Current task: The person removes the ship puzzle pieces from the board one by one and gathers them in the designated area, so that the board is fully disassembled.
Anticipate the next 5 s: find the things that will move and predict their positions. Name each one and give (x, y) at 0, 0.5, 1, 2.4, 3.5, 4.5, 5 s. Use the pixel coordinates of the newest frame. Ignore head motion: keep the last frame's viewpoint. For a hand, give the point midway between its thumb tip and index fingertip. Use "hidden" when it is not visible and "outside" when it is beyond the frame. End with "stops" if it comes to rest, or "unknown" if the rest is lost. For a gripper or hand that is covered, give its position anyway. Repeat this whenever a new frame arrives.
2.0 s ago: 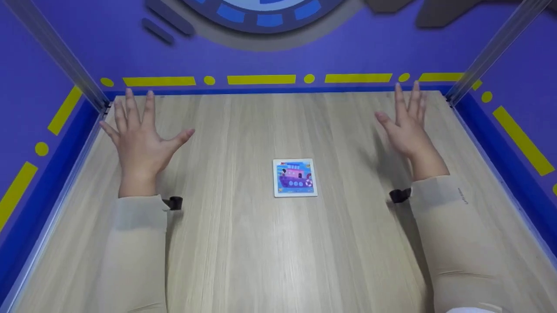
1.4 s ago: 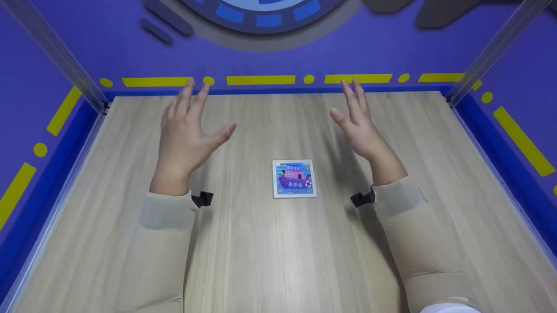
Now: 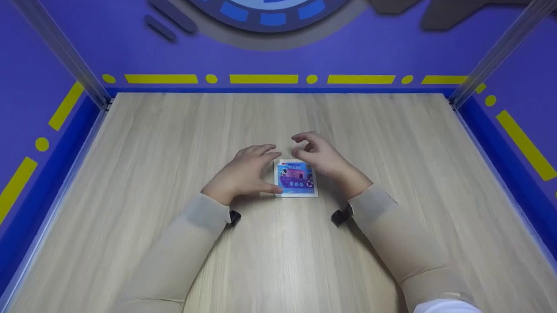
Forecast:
right hand: (295, 149) (295, 170) (292, 170) (285, 170) (283, 170) (287, 171) (289, 172)

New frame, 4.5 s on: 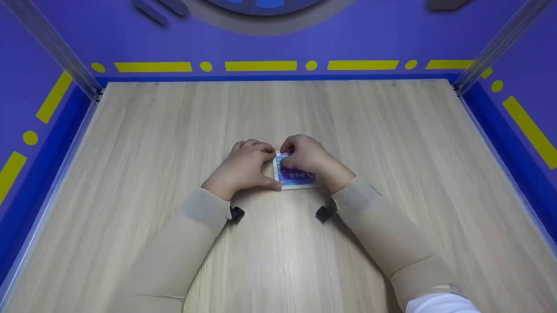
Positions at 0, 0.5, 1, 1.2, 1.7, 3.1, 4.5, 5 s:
light blue corner puzzle piece with red and black marks: (281, 159) (282, 160) (283, 159) (283, 158) (283, 158) (299, 131) (344, 113) (350, 115)
right hand: (286, 162) (289, 164) (289, 164) (289, 164) (288, 163) (305, 135) (350, 117) (356, 118)

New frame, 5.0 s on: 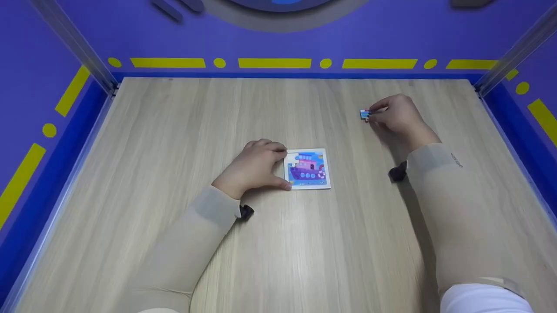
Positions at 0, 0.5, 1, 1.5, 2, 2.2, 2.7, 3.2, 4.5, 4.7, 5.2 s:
right hand: (371, 118) (373, 117) (352, 119) (326, 136) (317, 150) (314, 159) (310, 165) stops

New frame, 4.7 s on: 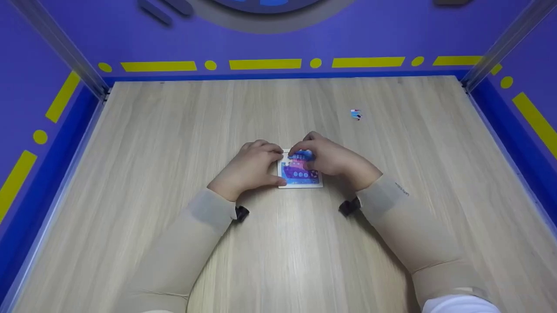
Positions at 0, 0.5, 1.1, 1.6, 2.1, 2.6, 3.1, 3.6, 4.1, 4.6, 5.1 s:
blue puzzle piece with ship cabin windows: (298, 156) (298, 156) (298, 156) (298, 156) (298, 156) (297, 155) (299, 144) (316, 124) (352, 99) (379, 95) (377, 100)
right hand: (300, 164) (302, 161) (303, 162) (304, 160) (304, 159) (305, 156) (308, 145) (323, 126) (361, 101) (387, 96) (388, 101)

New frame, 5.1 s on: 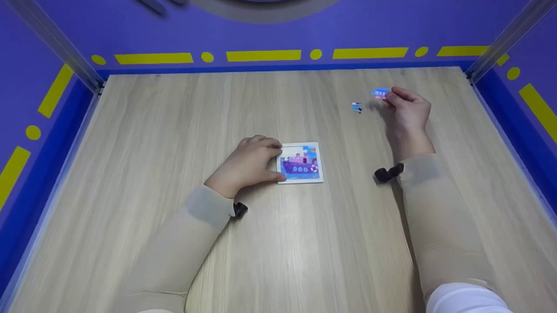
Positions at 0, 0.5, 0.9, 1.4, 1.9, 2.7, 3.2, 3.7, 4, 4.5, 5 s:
blue puzzle piece with ship cabin windows: (379, 93) (377, 102) stops
right hand: (390, 94) (386, 103) (386, 103) (387, 102) (387, 103) (383, 106) (368, 101) (327, 125) (313, 147) (309, 159) (310, 159)

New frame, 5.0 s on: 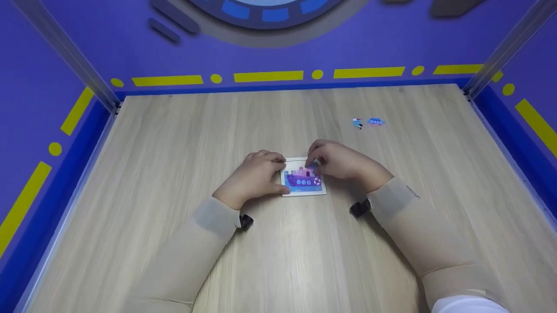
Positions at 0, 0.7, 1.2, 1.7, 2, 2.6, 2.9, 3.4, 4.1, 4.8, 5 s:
sky blue corner puzzle piece with orange spot: (312, 163) (311, 163) (311, 162) (320, 150) (342, 127) (376, 108) (382, 109) (391, 107) (394, 113) (396, 119) (396, 119)
right hand: (314, 173) (313, 168) (313, 162) (324, 148) (345, 126) (379, 106) (385, 109) (394, 108) (399, 114) (403, 120) (403, 120)

